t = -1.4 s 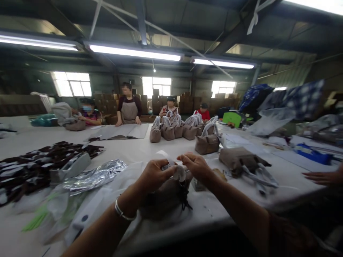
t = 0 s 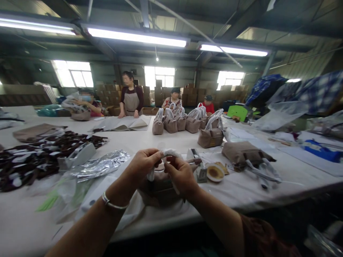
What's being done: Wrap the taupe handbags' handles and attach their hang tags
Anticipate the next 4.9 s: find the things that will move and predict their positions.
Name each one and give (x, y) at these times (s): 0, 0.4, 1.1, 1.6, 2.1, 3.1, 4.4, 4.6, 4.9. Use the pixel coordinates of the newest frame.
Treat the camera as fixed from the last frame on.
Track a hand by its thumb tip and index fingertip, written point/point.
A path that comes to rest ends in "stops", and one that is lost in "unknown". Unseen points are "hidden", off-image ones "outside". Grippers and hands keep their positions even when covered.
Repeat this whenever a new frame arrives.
taupe handbag with dark braided charm: (162, 188) (164, 186) (163, 188) (162, 189) (167, 190) (169, 185) (165, 177) (166, 177) (163, 178)
left hand: (165, 152)/(163, 162) (167, 153)/(166, 159) (167, 156)/(170, 158) (166, 154)/(168, 161) (169, 156)/(170, 158) (157, 156)/(155, 146) (152, 186)/(145, 181) (151, 188)/(145, 182) (149, 186)/(143, 180)
right hand: (165, 163)/(165, 162) (174, 163)/(169, 156) (168, 154)/(165, 147) (165, 153)/(165, 150) (166, 151)/(165, 148) (185, 135)/(184, 136) (198, 175)/(199, 166) (194, 167)/(194, 160) (186, 179)/(187, 174)

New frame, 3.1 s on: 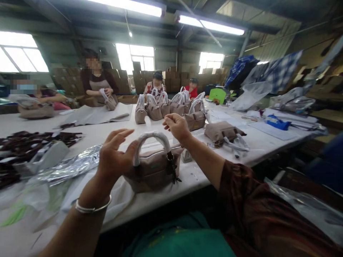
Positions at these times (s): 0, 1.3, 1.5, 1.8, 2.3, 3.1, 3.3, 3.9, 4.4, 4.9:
taupe handbag with dark braided charm: (153, 170) (152, 164) (153, 164) (150, 165) (152, 164) (151, 164) (151, 166) (152, 161) (148, 162) (150, 167)
left hand: (137, 144)/(134, 134) (139, 174)/(131, 171) (139, 176)/(132, 172) (136, 175)/(129, 170) (139, 177)/(134, 173) (172, 163)/(171, 165) (176, 163)/(174, 166) (176, 164)/(172, 165) (175, 166)/(173, 168) (175, 167)/(173, 172)
right hand: (167, 119)/(166, 120) (183, 157)/(184, 148) (179, 150)/(179, 144) (173, 162)/(173, 157) (170, 162)/(173, 159) (180, 167)/(176, 167) (179, 172)/(176, 170) (177, 167)/(176, 166) (172, 170)/(173, 170) (181, 173)/(178, 172)

